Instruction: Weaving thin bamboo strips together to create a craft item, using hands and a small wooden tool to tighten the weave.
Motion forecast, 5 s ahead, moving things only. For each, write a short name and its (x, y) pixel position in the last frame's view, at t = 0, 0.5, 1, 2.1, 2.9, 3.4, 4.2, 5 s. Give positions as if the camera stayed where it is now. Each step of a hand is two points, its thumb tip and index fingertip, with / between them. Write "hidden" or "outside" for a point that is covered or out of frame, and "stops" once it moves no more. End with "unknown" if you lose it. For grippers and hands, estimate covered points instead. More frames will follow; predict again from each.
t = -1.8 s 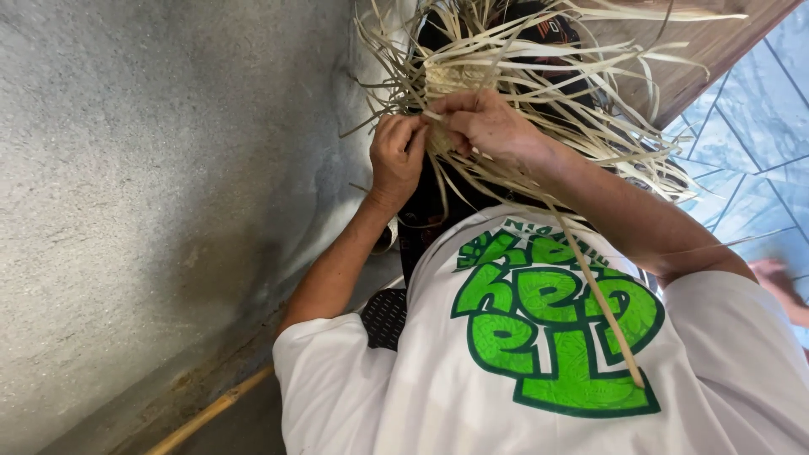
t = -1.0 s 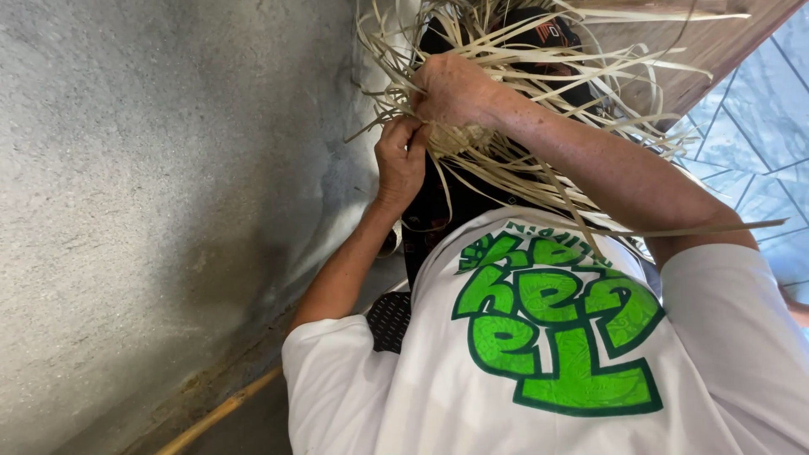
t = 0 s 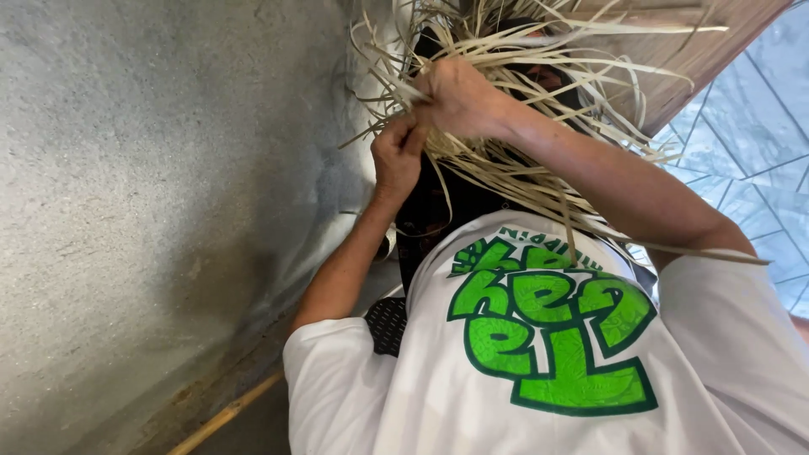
left hand: (423, 124)/(420, 129) (431, 127)/(432, 124) (431, 124)/(419, 145) (433, 125)/(416, 106) (434, 129)/(422, 136) (432, 113)/(420, 105) (431, 110)/(404, 88) (423, 99)/(422, 115)
right hand: (418, 109)/(434, 127) (441, 136)/(453, 145) (444, 133)/(450, 142) (449, 160)/(471, 168) (450, 161)/(449, 158) (440, 73)/(447, 104) (427, 86)/(414, 92) (429, 101)/(430, 105)

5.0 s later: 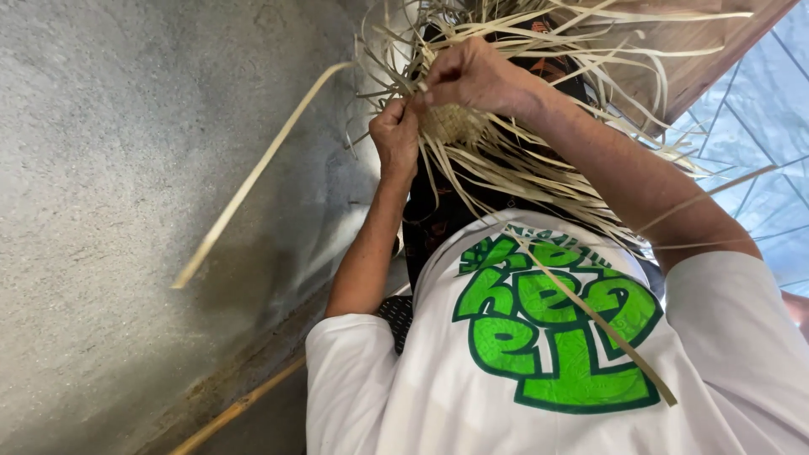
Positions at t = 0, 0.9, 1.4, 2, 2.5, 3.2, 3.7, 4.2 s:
partly woven bamboo strip piece: (455, 116) (445, 114) (447, 120) (449, 123) (452, 121) (446, 96) (449, 116) (446, 94)
left hand: (421, 96)/(421, 113) (473, 192)/(471, 183) (417, 126)/(417, 125) (412, 129)/(421, 125) (417, 127)/(412, 138) (427, 121)/(426, 120) (421, 117)/(424, 113) (423, 113)/(429, 118)
right hand: (426, 98)/(426, 102) (438, 74)/(416, 58) (416, 86)/(414, 97) (407, 107)/(406, 112) (402, 114)/(411, 114) (445, 137)/(444, 142) (415, 89)/(410, 94) (433, 128)/(440, 137)

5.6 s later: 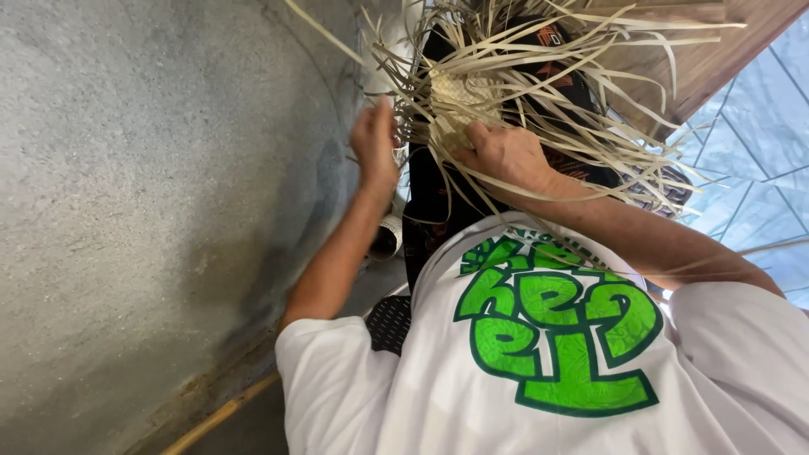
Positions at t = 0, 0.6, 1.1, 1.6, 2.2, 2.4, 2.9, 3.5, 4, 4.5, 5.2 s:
partly woven bamboo strip piece: (463, 101) (466, 99) (465, 115) (459, 119) (454, 92) (456, 91) (452, 114) (454, 121) (454, 96) (460, 96) (460, 123)
left hand: (384, 100)/(389, 119) (441, 117)/(432, 120) (440, 117)/(437, 117) (430, 109)/(431, 121) (439, 130)/(431, 122) (430, 115)/(428, 118) (419, 121)/(418, 129) (418, 115)/(419, 112) (426, 118)/(435, 123) (433, 117)/(438, 122) (440, 122)/(432, 119)
right hand: (457, 148)/(472, 140) (452, 160)/(442, 157) (428, 102)/(434, 107) (426, 116)/(434, 112) (448, 109)/(476, 132) (450, 137)/(458, 135) (418, 105)/(422, 107) (409, 105)/(409, 110) (444, 141)/(432, 143) (451, 136)/(449, 138) (429, 103)/(421, 103)

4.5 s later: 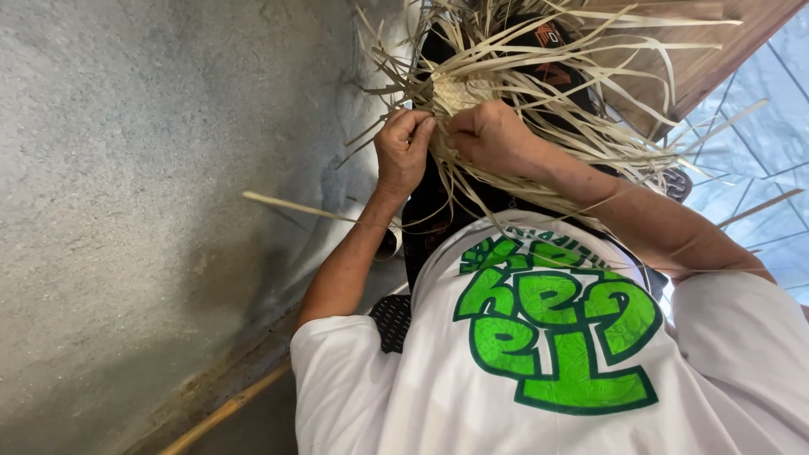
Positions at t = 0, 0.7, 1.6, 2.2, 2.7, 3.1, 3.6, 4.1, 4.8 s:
partly woven bamboo strip piece: (458, 96) (459, 122) (458, 109) (467, 105) (464, 102) (464, 96) (461, 100) (468, 99) (465, 113)
left hand: (431, 117)/(436, 122) (439, 122)/(431, 119) (434, 115)/(435, 115) (432, 108)/(433, 118) (423, 115)/(427, 112) (438, 113)/(437, 116) (359, 116)/(361, 105) (448, 115)/(430, 103) (423, 72)/(423, 61)
right hand: (450, 136)/(448, 138) (427, 103)/(419, 103) (459, 111)/(449, 103) (433, 174)/(425, 153) (449, 120)/(447, 122) (446, 143)/(478, 143) (453, 133)/(470, 148) (454, 144)/(459, 147) (467, 124)/(477, 85)

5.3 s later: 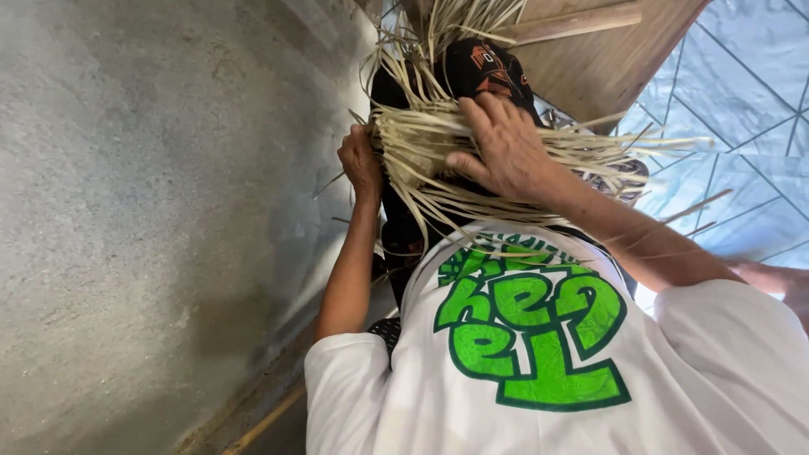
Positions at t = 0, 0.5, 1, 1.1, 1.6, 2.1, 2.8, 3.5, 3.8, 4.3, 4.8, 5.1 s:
partly woven bamboo strip piece: (427, 142) (412, 153) (417, 145) (412, 145) (408, 138) (408, 137) (435, 112) (445, 132) (444, 132) (434, 136) stops
left hand: (354, 126)/(378, 135) (355, 131)/(374, 155) (353, 131)/(363, 158) (353, 132)/(364, 156) (353, 133)/(368, 155) (353, 131)/(368, 142) (398, 205)/(437, 187) outside (342, 90)/(333, 92) (400, 141)/(405, 135) (407, 146)/(404, 134) (420, 153)/(403, 138)
right hand: (445, 162)/(461, 107) (395, 243)/(402, 150) (461, 214)/(472, 112) (441, 192)/(476, 91) (462, 195)/(392, 178) (443, 182)/(443, 80) (480, 163)/(477, 144) (451, 197)/(454, 192) (452, 199)/(459, 190) (435, 198)/(437, 191) stops

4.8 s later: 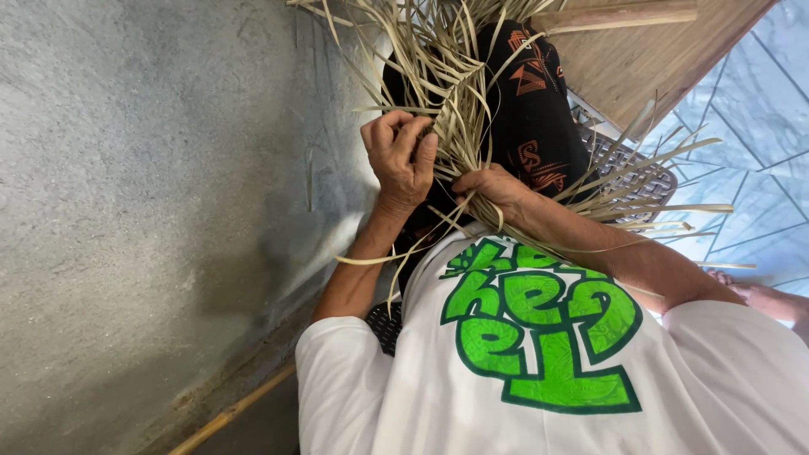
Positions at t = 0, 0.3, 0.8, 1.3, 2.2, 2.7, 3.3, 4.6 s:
left hand: (434, 134)/(433, 120) (446, 143)/(430, 125) (448, 131)/(440, 126) (453, 129)/(431, 87) (451, 147)/(442, 137) (458, 151)/(446, 123) (463, 141)/(442, 106) (426, 101)/(408, 108)

